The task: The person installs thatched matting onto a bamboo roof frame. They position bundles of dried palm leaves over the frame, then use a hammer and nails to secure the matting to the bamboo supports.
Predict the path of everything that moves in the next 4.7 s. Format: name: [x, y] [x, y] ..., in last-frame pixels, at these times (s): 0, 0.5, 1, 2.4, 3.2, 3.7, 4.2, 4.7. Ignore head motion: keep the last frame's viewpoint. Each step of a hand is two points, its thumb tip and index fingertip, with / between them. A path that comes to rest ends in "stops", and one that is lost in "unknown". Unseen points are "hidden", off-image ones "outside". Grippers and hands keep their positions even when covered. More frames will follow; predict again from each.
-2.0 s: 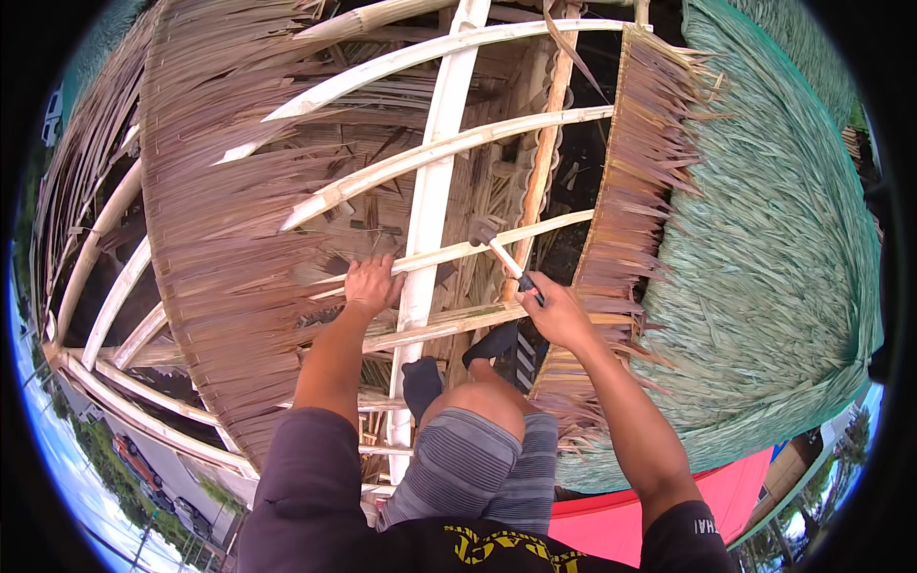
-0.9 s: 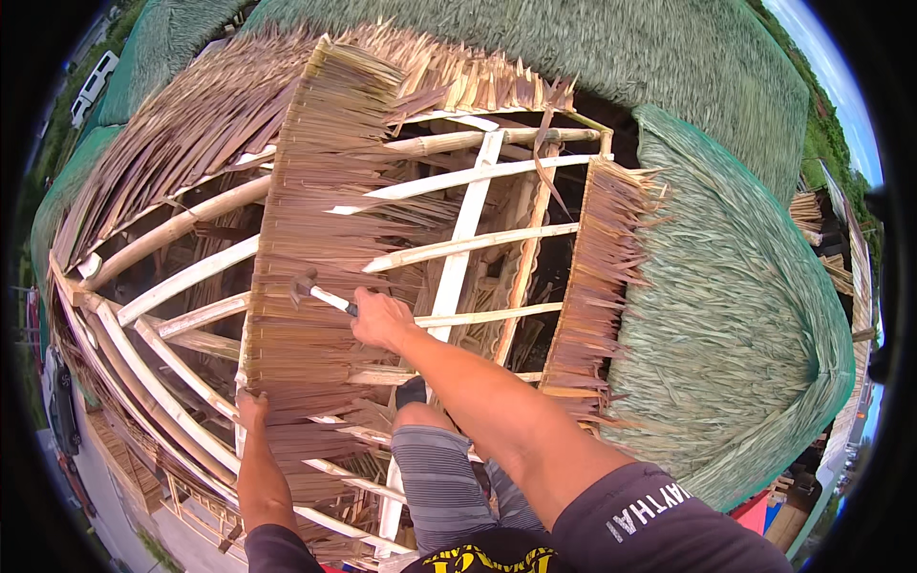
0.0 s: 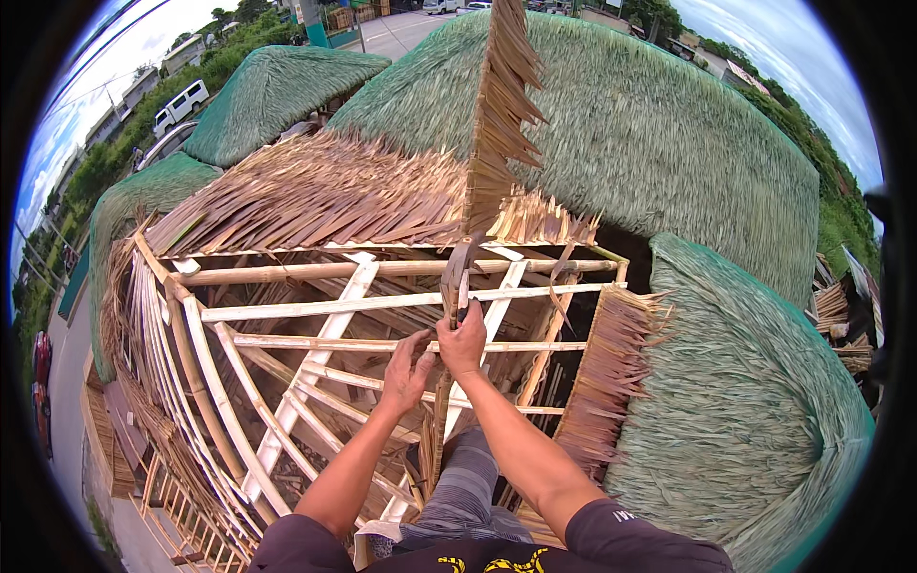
claw hammer: [458, 286] [557, 162] [636, 403] [609, 473] [567, 413] [557, 409] [559, 413] [564, 413]
dried palm thatch panel: [473, 244] [552, 260] [610, 301] [623, 428] [579, 372] [563, 375] stops
left hand: [434, 348]/[425, 329] [561, 339]/[551, 317] [507, 232]/[525, 221] [625, 398]/[618, 397] [473, 309]/[475, 313] [475, 319]/[479, 315] [486, 317]/[488, 314] [565, 299]/[565, 299]
right hand: [444, 316]/[459, 309] [564, 205]/[579, 193] [646, 420]/[656, 404] [606, 459]/[606, 461] [567, 397]/[566, 400] [555, 393]/[555, 395] [556, 396]/[555, 398] [561, 396]/[561, 397]

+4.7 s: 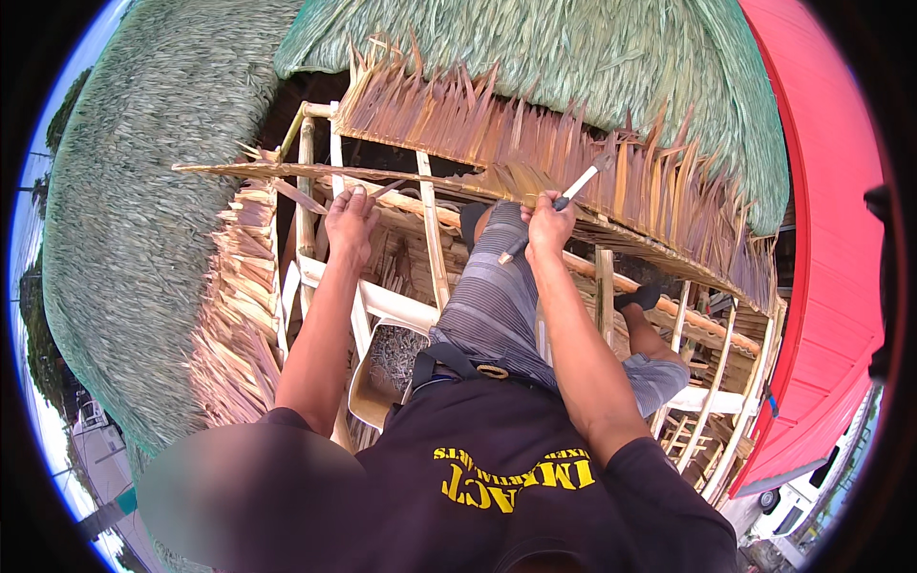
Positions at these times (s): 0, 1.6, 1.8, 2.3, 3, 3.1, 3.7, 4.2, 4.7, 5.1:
claw hammer: [576, 188] [466, 172] [452, 163] [453, 171] [445, 158] [449, 167] [461, 133] [437, 153] [408, 144] [408, 210]
dried palm thatch panel: [509, 182] [472, 151] [477, 153] [522, 167] stops
small metal nail: hidden hidden hidden [392, 161] [423, 164] [423, 165] [424, 175] hidden hidden hidden
left hand: [358, 190]/[358, 189] [403, 153]/[401, 155] [397, 152]/[394, 153] [394, 160]/[392, 161] [422, 163]/[418, 161] [425, 165]/[421, 162] [409, 165]/[408, 167] [410, 163]/[407, 168] [393, 206]/[394, 207] [419, 330]/[418, 320]
right hand: [543, 192]/[545, 193] [473, 185]/[474, 172] [451, 176]/[457, 166] [459, 185]/[465, 184] [450, 172]/[456, 170] [455, 181]/[461, 180] [452, 148]/[455, 143] [448, 164]/[453, 161] [438, 160]/[441, 155] [424, 232]/[430, 226]

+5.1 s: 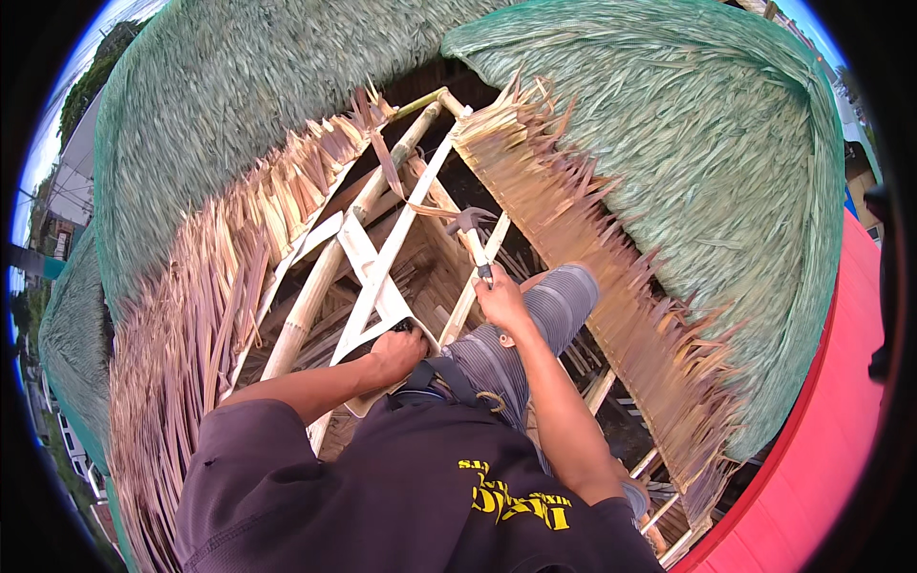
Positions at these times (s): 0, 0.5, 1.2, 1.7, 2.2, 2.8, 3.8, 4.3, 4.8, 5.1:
claw hammer: [477, 251] [479, 223] [492, 155] [465, 141] [475, 135] [494, 148] [562, 230] [580, 338] [495, 407] [523, 402]
left hand: [410, 356]/[414, 347] [430, 313]/[437, 310] [451, 137]/[449, 135] [450, 145]/[448, 143] [447, 144]/[449, 137] [442, 145]/[444, 137] [508, 213]/[510, 212] [463, 414]/[463, 414] [431, 464]/[434, 452] [429, 469]/[438, 457]
right hand: [477, 280]/[485, 278] [475, 247]/[475, 252] [497, 170]/[499, 175] [469, 157]/[473, 157] [476, 153]/[480, 155] [473, 151]/[477, 152] [568, 249]/[572, 256] [575, 373]/[581, 377] [499, 446]/[508, 438] [515, 441]/[525, 432]

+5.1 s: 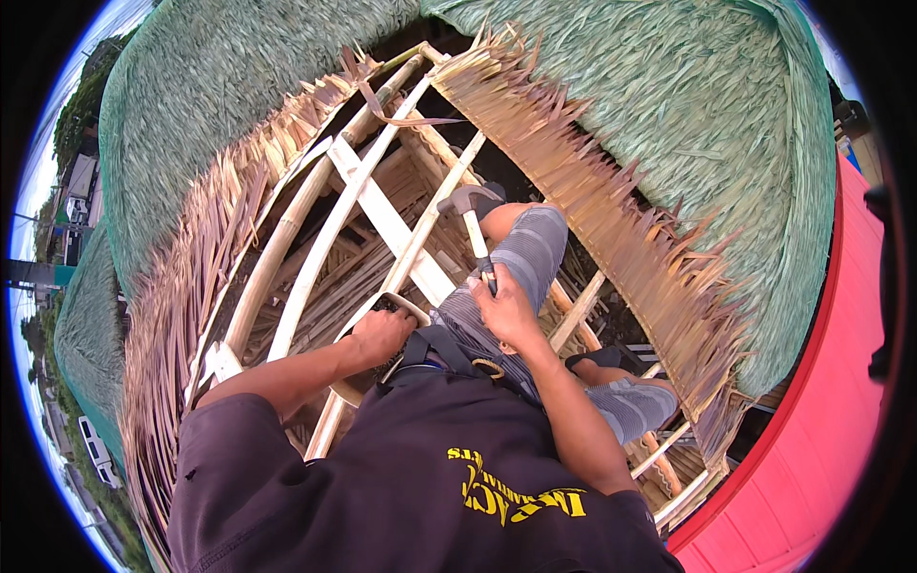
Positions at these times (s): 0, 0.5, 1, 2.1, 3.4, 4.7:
claw hammer: [477, 238] [466, 245] [457, 249] [576, 228] [567, 198] [614, 300]
left hand: [400, 336]/[411, 327] [395, 332]/[390, 325] [403, 319]/[400, 323] [548, 196]/[548, 194] [534, 192]/[531, 193] [596, 290]/[600, 291]
right hand: [473, 278]/[486, 276] [470, 289]/[479, 288] [465, 293]/[474, 288] [569, 246]/[574, 251] [563, 216]/[569, 220] [600, 305]/[594, 316]

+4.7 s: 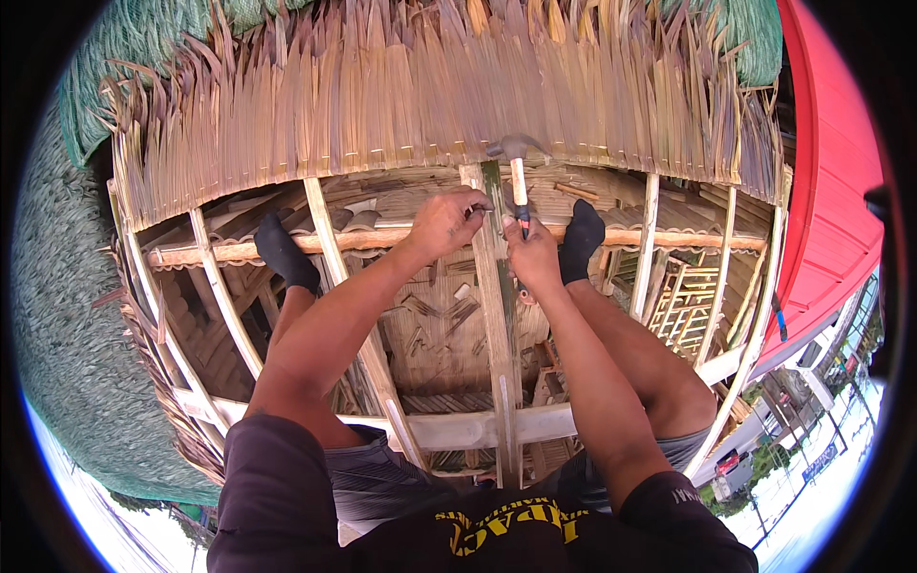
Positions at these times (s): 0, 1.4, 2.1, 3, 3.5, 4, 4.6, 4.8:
claw hammer: [519, 186] [524, 147] [513, 166] [405, 538] [417, 553] [792, 258] [683, 219] [673, 215]
small metal nail: hidden hidden hidden hidden [431, 561] [687, 317] [645, 178] [644, 177]
left hand: [480, 213]/[486, 205] [439, 153]/[426, 156] [439, 161]/[431, 164] [425, 520]/[418, 508] [424, 564]/[425, 551] [677, 325]/[686, 304] [644, 178]/[642, 172] [642, 179]/[639, 172]
right hand: [505, 220]/[513, 238] [537, 206]/[545, 208] [528, 209]/[535, 210] [451, 548]/[463, 516] [464, 565]/[472, 534] [755, 325]/[751, 323] [678, 255]/[682, 254] [671, 245]/[678, 243]

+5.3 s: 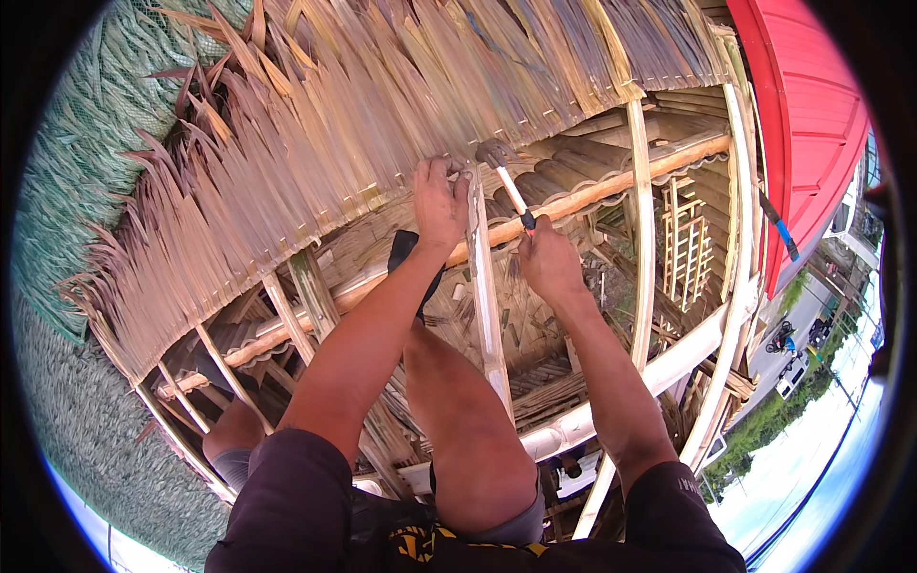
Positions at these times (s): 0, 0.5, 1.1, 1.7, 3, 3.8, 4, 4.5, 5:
claw hammer: [510, 189] [547, 191] [515, 177] [641, 111] [679, 119] [679, 173] [667, 253] [660, 316] [654, 397]
small metal nail: hidden hidden hidden [572, 129] [630, 107] hidden hidden hidden hidden
left hand: [465, 176]/[454, 167] [421, 173]/[416, 171] [439, 181]/[437, 181] [569, 128]/[570, 123] [629, 110]/[621, 104] [608, 126]/[616, 101] [578, 184]/[587, 156] [653, 289]/[655, 256] [670, 460]/[682, 436]
right hand: [526, 238]/[539, 233] [528, 249]/[545, 243] [522, 223]/[530, 229] [599, 107]/[607, 117] [675, 169]/[694, 131] [669, 210]/[682, 194] [639, 292]/[645, 295] [629, 345]/[635, 346] [622, 415]/[624, 416]

